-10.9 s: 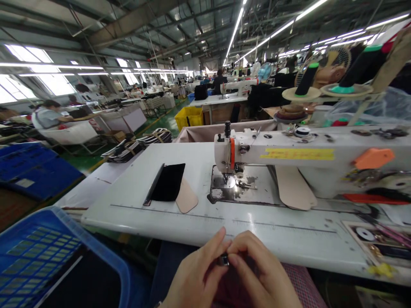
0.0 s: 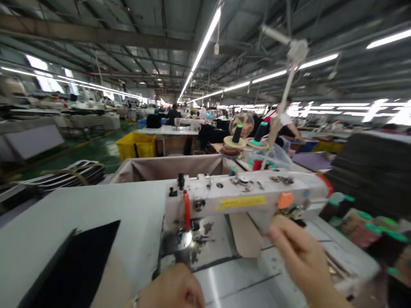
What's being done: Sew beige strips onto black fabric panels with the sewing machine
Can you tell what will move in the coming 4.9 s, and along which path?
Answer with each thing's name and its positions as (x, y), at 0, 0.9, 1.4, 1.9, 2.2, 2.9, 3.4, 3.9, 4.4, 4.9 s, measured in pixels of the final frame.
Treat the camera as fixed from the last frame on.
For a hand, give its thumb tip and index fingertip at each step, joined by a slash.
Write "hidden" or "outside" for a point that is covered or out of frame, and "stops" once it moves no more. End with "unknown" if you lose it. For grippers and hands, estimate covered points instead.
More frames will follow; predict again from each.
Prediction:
black fabric panel with zipper edge: (76, 267) (76, 267) (76, 267) (76, 267) (74, 281) (22, 300) outside stops
beige strip with rounded ends: (114, 282) (114, 282) (114, 282) (114, 282) (114, 282) outside outside outside (184, 303) (184, 298)
left hand: outside (189, 246)/(180, 262) (170, 239)/(172, 243) (157, 227)/(166, 217) (115, 226)/(123, 219) (15, 239)/(20, 236) (84, 286)/(103, 264) (168, 304)/(177, 275) (168, 248)/(166, 228) (170, 264)/(179, 253)
right hand: (266, 223)/(267, 231) (180, 272)/(179, 282) (186, 258)/(177, 246) (188, 259)/(178, 253) (186, 264)/(176, 262) outside unknown

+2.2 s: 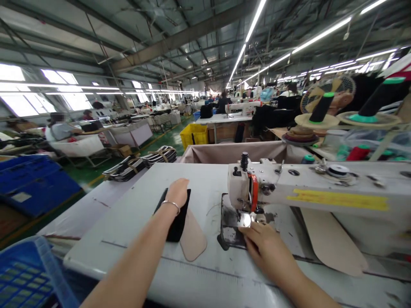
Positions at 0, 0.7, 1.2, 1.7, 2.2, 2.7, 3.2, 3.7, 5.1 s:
black fabric panel with zipper edge: (175, 216) (154, 216) (137, 224) (137, 224) (137, 224) (137, 224) (137, 224) (137, 224) (224, 265)
beige strip with rounded ends: (191, 233) (191, 260) (218, 266) (248, 272) (248, 270) (248, 267) (247, 266) (249, 267) (256, 273)
left hand: (189, 191)/(193, 188) (148, 184)/(149, 184) (179, 221)/(186, 213) (233, 261)/(240, 244) (229, 219)/(226, 203) (233, 232)/(240, 227) (233, 229)/(240, 223) (234, 229)/(241, 224) (235, 224)/(236, 224)
right hand: (248, 238)/(238, 233) outside/(200, 291) unknown

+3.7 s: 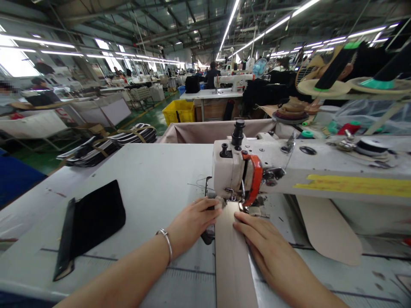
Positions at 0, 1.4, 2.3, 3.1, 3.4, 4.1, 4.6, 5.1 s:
black fabric panel with zipper edge: (92, 222) (204, 264) (208, 260) (209, 260) (210, 259) (209, 259) (209, 259) (210, 264)
beige strip with rounded ends: (233, 261) (241, 267) (243, 267) (245, 276) (246, 276) (246, 276) (244, 278) (242, 277)
left hand: (218, 219)/(226, 212) (220, 212)/(220, 212) (222, 204)/(224, 203) outside outside outside outside (223, 216)/(226, 210)
right hand: (252, 240)/(233, 226) (239, 236)/(227, 215) (239, 234)/(227, 212) (239, 235)/(228, 217) stops

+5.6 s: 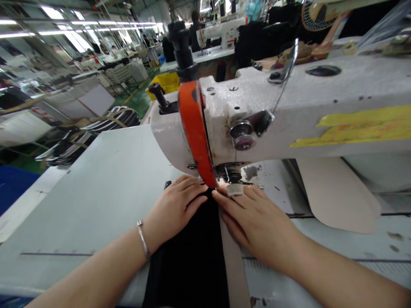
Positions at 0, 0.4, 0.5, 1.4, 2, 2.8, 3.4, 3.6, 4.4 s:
black fabric panel with zipper edge: (189, 255) (187, 255) (186, 254) (190, 251) (189, 249) (187, 253) (190, 255) (188, 245) (187, 257)
beige strip with rounded ends: (234, 258) (230, 258) (231, 257) (232, 255) (230, 249) (229, 252) (234, 264) stops
left hand: (206, 197)/(210, 188) (206, 199)/(210, 190) (205, 200)/(210, 191) (205, 198)/(211, 191) (207, 195)/(211, 189) (206, 195)/(212, 191) (205, 205)/(211, 190) outside/(223, 274) outside

